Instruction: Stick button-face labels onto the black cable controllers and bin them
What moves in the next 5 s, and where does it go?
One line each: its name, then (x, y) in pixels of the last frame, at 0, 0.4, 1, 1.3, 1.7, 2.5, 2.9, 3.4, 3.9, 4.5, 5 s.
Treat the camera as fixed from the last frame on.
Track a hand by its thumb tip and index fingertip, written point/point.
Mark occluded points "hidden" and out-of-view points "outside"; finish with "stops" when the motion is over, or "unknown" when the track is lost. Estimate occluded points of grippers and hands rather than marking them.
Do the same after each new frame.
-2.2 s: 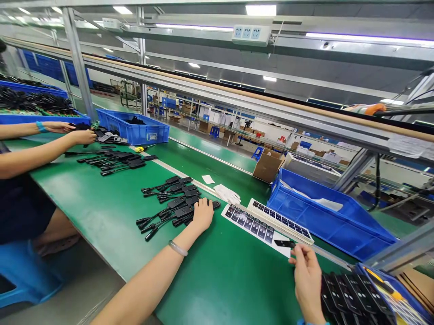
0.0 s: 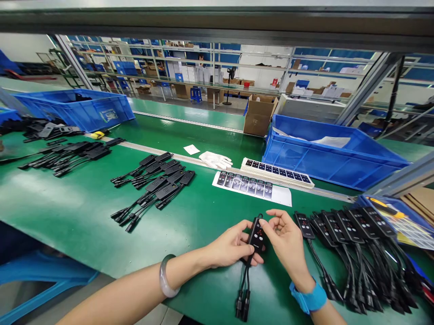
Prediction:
black cable controller: (256, 235) (252, 227) (256, 224) (301, 219) hidden hidden (309, 226) stops
black cable controller: hidden hidden (186, 178) (186, 178) (186, 178) (189, 182) (225, 194) (254, 227) (255, 228) (255, 229) (252, 223)
black button-face label: (258, 234) (252, 225) (256, 221) hidden hidden hidden (309, 225) stops
black button-face label: (268, 190) (268, 190) (268, 190) (268, 190) (268, 190) (268, 209) (262, 215) (258, 226) (257, 228) (257, 228) (253, 222)
left hand: (263, 251)/(259, 234) (250, 220)/(252, 223) (248, 214)/(254, 210) (237, 209)/(237, 191) (235, 209)/(235, 193) (189, 183)/(193, 176) (229, 202)/(227, 196) (254, 248)/(259, 221) (260, 245)/(259, 224) (260, 244)/(259, 225) (249, 222)/(252, 222)
right hand: (262, 220)/(267, 214) (243, 238)/(249, 211) (254, 225)/(261, 200) (305, 223)/(304, 209) (277, 192)/(274, 185) (278, 209)/(280, 206) (273, 214)/(272, 212) (265, 216)/(263, 215) (262, 218)/(260, 217) (261, 218)/(262, 216) (248, 226)/(252, 208)

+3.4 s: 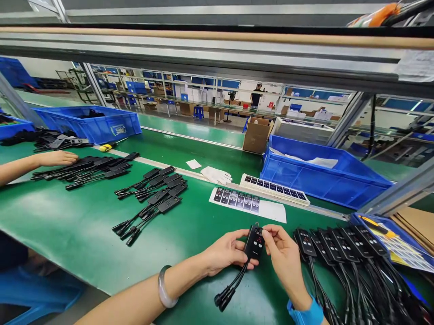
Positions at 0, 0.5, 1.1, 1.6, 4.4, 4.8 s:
black cable controller: hidden hidden hidden (169, 205) (212, 204) (233, 226)
black button-face label: (256, 204) (256, 204) (256, 204) (256, 204) hidden (266, 223)
left hand: (253, 264)/(258, 236) (259, 261)/(258, 240) (260, 260)/(258, 241) (249, 237)/(252, 238) (216, 217)/(211, 203) (241, 236)/(240, 225)
right hand: (264, 231)/(262, 231) (261, 233)/(260, 232) (260, 233)/(261, 231) (247, 241)/(252, 223) unknown

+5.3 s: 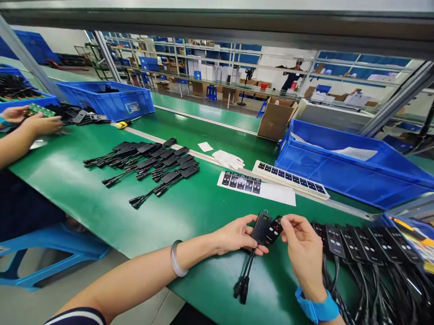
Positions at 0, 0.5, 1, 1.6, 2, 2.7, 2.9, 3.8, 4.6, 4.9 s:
black cable controller: (260, 230) (264, 235) (264, 235) (262, 231) (258, 223) (320, 222) (318, 235) hidden hidden hidden
black cable controller: hidden hidden hidden hidden hidden hidden hidden (185, 171) (228, 193) (250, 215)
black button-face label: (273, 230) (266, 234) (266, 234) (263, 228) (259, 220) (319, 218) (318, 234) hidden hidden hidden
black button-face label: (257, 186) (257, 186) (257, 186) (257, 186) (257, 186) (257, 186) (257, 186) (254, 193) (268, 217) (271, 222)
left hand: (264, 249)/(267, 226) (267, 251)/(270, 231) (267, 250)/(271, 230) (263, 230)/(265, 229) (262, 221)/(262, 218) (243, 207)/(246, 190) (239, 207)/(242, 191) (241, 208)/(240, 193) (234, 197)/(230, 192) (256, 227)/(255, 210)
right hand: (284, 220)/(283, 220) (273, 222)/(272, 223) (272, 223)/(273, 224) (260, 226)/(265, 211) (263, 224)/(262, 207) (319, 228)/(322, 217) (349, 244)/(351, 238) (263, 188)/(262, 192) (280, 219)/(280, 219) (285, 217)/(282, 220)

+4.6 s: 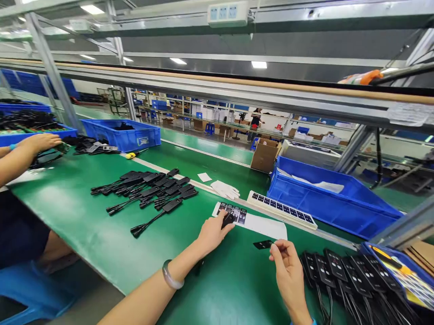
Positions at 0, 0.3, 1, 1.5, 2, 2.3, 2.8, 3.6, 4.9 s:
black cable controller: (227, 221) (247, 242) (259, 257) (260, 258) (260, 259) (260, 259) (256, 255) (260, 241) hidden
black button-face label: (263, 245) (266, 249) (261, 258) (262, 259) (262, 259) (261, 260) (257, 254) (261, 241) hidden
left hand: (232, 225)/(228, 221) (253, 255)/(251, 238) (261, 276)/(264, 253) (262, 273)/(265, 253) (263, 275)/(266, 254) (261, 274)/(266, 254) (255, 245)/(260, 252) (251, 237)/(257, 234) (230, 229)/(227, 218)
right hand: (273, 245)/(274, 246) (277, 243)/(276, 247) (266, 247)/(266, 249) (267, 247)/(267, 250) (266, 247)/(268, 250) (266, 247)/(269, 246) (248, 262)/(258, 240) (260, 251)/(265, 231) (253, 216)/(252, 219)

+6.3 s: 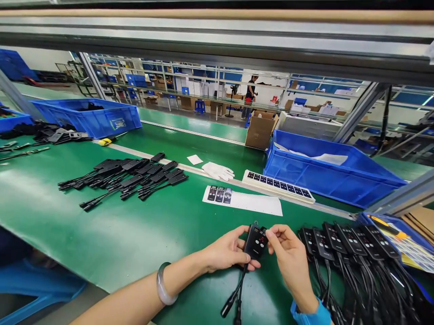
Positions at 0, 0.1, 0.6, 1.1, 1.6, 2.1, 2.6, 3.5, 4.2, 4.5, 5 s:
black cable controller: (252, 243) (254, 244) (255, 245) (255, 245) (250, 240) (249, 238) (324, 229) hidden hidden hidden hidden
black cable controller: hidden hidden hidden hidden hidden (177, 179) (177, 179) (177, 179) (184, 191) (221, 201) (249, 236)
black button-face label: (258, 241) (258, 242) (258, 244) (258, 244) (252, 239) (251, 235) (326, 228) hidden hidden hidden hidden
black button-face label: (227, 196) (227, 196) (227, 196) (227, 196) (227, 196) (227, 196) (227, 196) (227, 196) (248, 236) (259, 232) (257, 238)
left hand: (258, 263)/(258, 235) (258, 264)/(259, 236) (260, 262)/(260, 238) (260, 265)/(261, 240) (251, 238)/(254, 236) (255, 235)/(254, 233) (231, 218)/(233, 205) (214, 216)/(222, 206) (186, 192)/(183, 188) (227, 206)/(222, 204) (254, 258)/(255, 235)
right hand: (269, 231)/(269, 234) (265, 232)/(266, 235) (262, 233)/(264, 235) (261, 232)/(264, 234) (244, 247)/(250, 227) (251, 237)/(250, 220) (320, 232)/(323, 221) (232, 195)/(231, 196) (259, 235)/(258, 237) (270, 229)/(268, 230) (263, 227)/(263, 230)

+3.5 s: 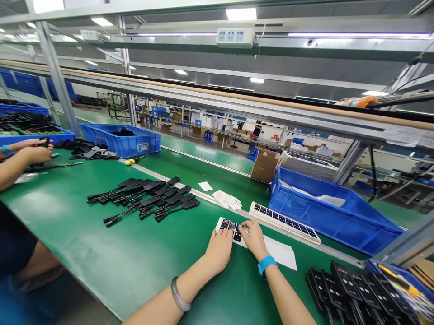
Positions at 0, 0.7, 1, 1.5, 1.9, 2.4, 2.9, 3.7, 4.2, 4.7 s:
black cable controller: (190, 204) (196, 217) (231, 231) (260, 272) (263, 277) (262, 278) (260, 279) (257, 269) (303, 281) hidden
black button-face label: (238, 233) (260, 269) (270, 266) (268, 274) (267, 277) (266, 277) (263, 279) (259, 265) hidden hidden
left hand: (225, 246)/(232, 236) (200, 218)/(196, 214) (239, 236)/(233, 234) (267, 295)/(266, 270) (270, 297)/(268, 275) (269, 296)/(269, 275) (269, 295)/(268, 275) (266, 267)/(264, 263) (249, 262)/(255, 252) (220, 235)/(226, 225)
right hand: (242, 225)/(241, 227) (271, 269)/(269, 272) (282, 263)/(279, 266) (275, 261)/(274, 266) (271, 263)/(271, 268) (269, 264)/(270, 268) (268, 263)/(272, 262) (262, 268)/(260, 249) (305, 288)/(299, 275) (236, 225)/(233, 222)

